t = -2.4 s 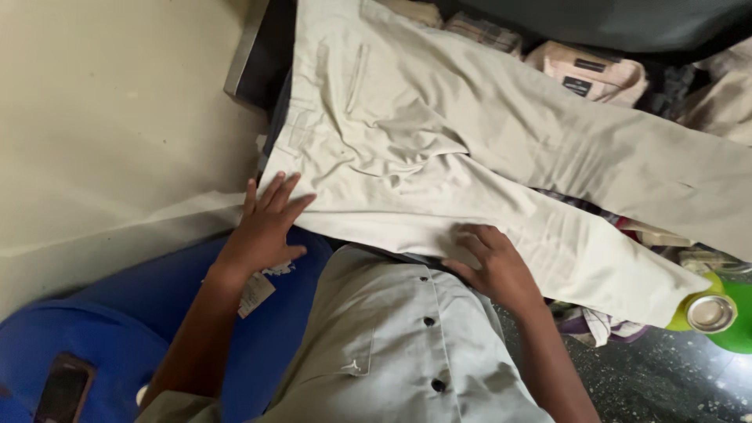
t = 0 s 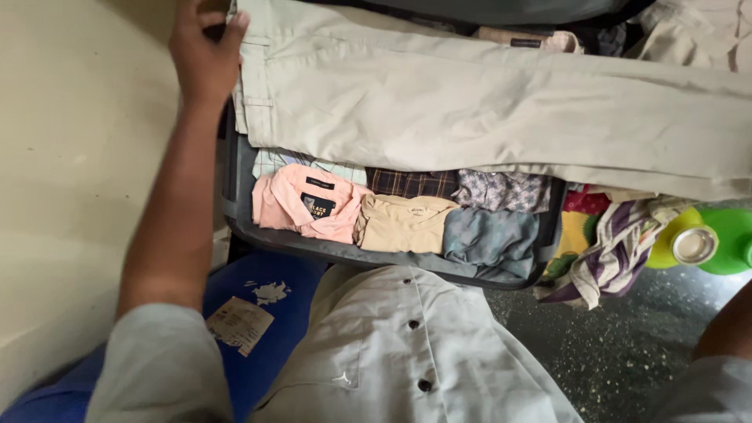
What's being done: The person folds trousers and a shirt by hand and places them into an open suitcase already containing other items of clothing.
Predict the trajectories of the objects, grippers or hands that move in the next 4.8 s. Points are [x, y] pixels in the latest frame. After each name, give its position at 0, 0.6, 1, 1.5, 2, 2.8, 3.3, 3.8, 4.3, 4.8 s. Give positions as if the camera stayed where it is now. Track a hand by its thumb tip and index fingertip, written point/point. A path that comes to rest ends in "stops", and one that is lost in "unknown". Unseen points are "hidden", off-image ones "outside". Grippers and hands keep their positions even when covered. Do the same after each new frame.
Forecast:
light beige trousers: [493, 106] [489, 104] [501, 107] [500, 115] [508, 122] [526, 134] [544, 142] [575, 136] [541, 143] [572, 140]
left hand: [249, 29]/[228, 18] [289, 112]/[260, 103] [244, 72]/[237, 89] [255, 96]/[226, 57] [361, 167]/[367, 171] [646, 230]/[679, 212] [673, 245]/[707, 225] outside outside outside

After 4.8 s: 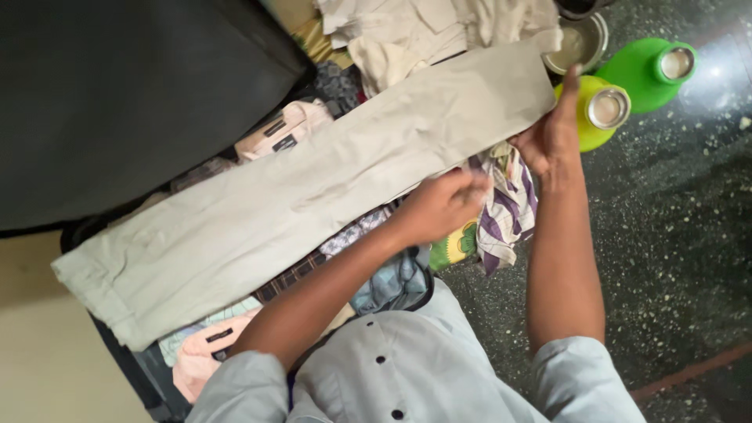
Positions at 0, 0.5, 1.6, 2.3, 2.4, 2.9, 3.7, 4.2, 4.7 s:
light beige trousers: [317, 188] [302, 200] [218, 247] [209, 265] [209, 262] [216, 258] [213, 261] [212, 259] [205, 261]
left hand: [475, 201]/[481, 181] [343, 264]/[339, 239] [232, 245]/[232, 231] [217, 257]/[198, 254] [237, 244]/[223, 244] [228, 224]/[224, 217] [203, 244]/[196, 240] [211, 255]/[181, 248] [263, 270]/[232, 243]
right hand: [578, 77]/[522, 73] [495, 99]/[482, 92] [312, 251]/[293, 236] [256, 262]/[268, 251] [252, 264]/[265, 253] [270, 265]/[274, 260] [240, 300]/[237, 286] [266, 227]/[242, 203] [298, 221]/[296, 198]

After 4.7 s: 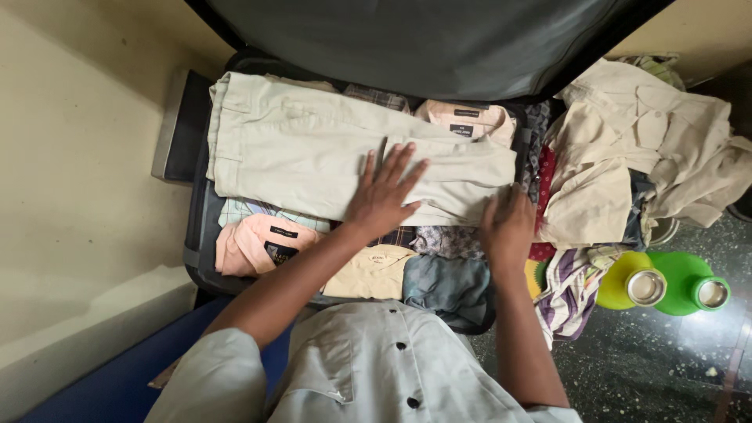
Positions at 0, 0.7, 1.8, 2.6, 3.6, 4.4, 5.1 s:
light beige trousers: [358, 150] [358, 151] [324, 146] [326, 147] [338, 153] stops
left hand: [420, 204]/[425, 163] [436, 195]/[424, 168] [384, 123]/[356, 95] [392, 161]/[386, 124] [390, 126]/[388, 104] [368, 117]/[344, 85] [393, 160]/[365, 134]
right hand: [497, 196]/[514, 180] [485, 186]/[499, 195] [358, 220]/[367, 178] [406, 168]/[427, 171] [361, 214]/[361, 175] [348, 253]/[346, 220] [384, 176]/[396, 176]

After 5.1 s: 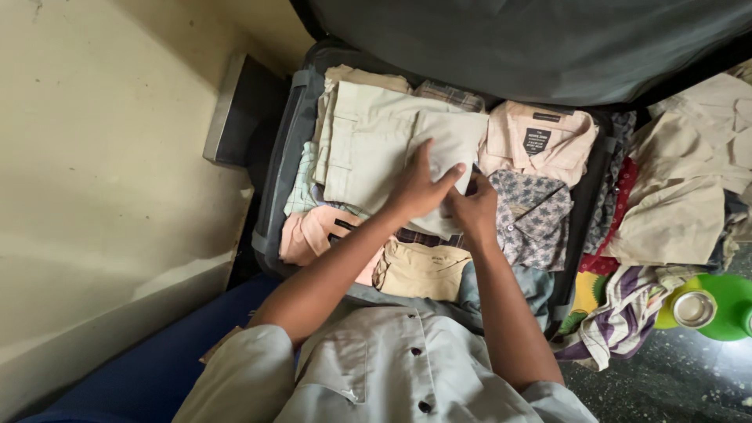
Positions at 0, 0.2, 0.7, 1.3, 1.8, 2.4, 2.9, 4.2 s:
light beige trousers: [402, 153] [400, 152] [367, 134] [375, 152] [375, 138] [382, 184] [389, 184] [373, 199]
left hand: [461, 167]/[428, 136] [475, 154]/[436, 124] [347, 122]/[357, 121] [357, 124]/[327, 101] [355, 157]/[340, 128] [332, 184]/[327, 171] [351, 162]/[343, 161] [359, 167]/[348, 154]
right hand: [445, 182]/[455, 183] [429, 182]/[450, 167] [345, 197]/[357, 157] [398, 177]/[416, 159] [377, 152]/[382, 139] [378, 248]/[376, 222] [441, 190]/[443, 193] [413, 188]/[427, 176]

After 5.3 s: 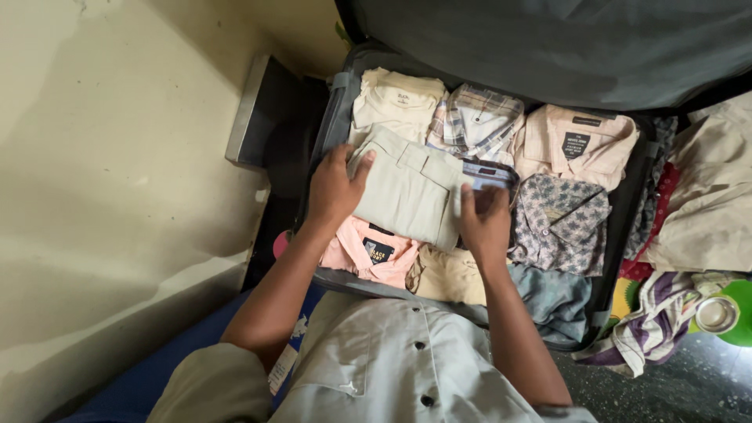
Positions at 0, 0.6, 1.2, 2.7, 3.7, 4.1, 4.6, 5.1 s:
light beige trousers: [408, 188] [405, 190] [403, 193] [406, 201] [406, 162] [397, 121] [407, 118] [404, 121]
left hand: [368, 154]/[350, 149] [372, 151]/[353, 162] [365, 152]/[353, 160] [365, 177]/[348, 182] [346, 179]/[354, 155] [352, 148]/[331, 110] [367, 140]/[353, 101] [404, 131]/[379, 82]
right hand: [462, 186]/[481, 188] [448, 193]/[445, 196] [423, 201]/[429, 197] [439, 235]/[444, 248] [471, 185]/[448, 177] [441, 118]/[463, 126] [440, 125]/[455, 118] [442, 115]/[479, 104]

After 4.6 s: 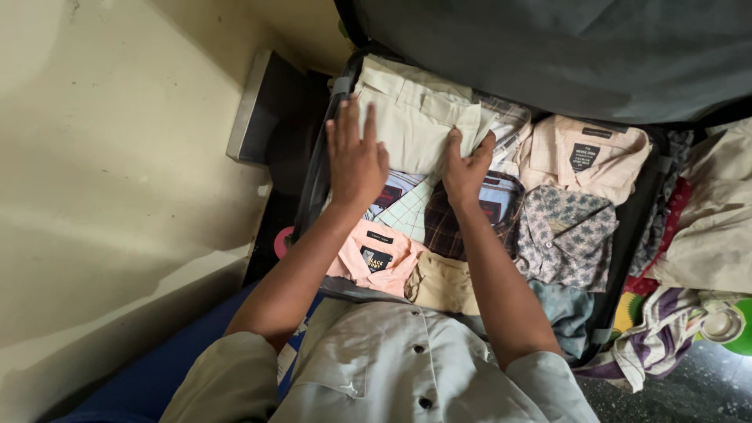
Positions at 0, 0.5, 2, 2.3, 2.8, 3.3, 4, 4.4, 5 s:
dark grey geometric-patterned shirt: [670, 179] [670, 179] [670, 179] [670, 179] [670, 179] [670, 179] [670, 179] [687, 188] [667, 193]
left hand: [377, 145]/[364, 106] [415, 137]/[391, 87] [425, 125]/[411, 78] [409, 123]/[385, 79] [400, 225]/[378, 178] [419, 249]/[411, 214] [656, 261]/[666, 245] [656, 238]/[671, 229] [648, 222]/[652, 220]
right hand: [452, 131]/[467, 123] [455, 122]/[492, 111] [426, 139]/[440, 103] [424, 160]/[436, 121] [418, 245]/[433, 212] [434, 260]/[448, 232] [667, 271]/[679, 264] [665, 243]/[682, 249] [672, 240]/[670, 243]

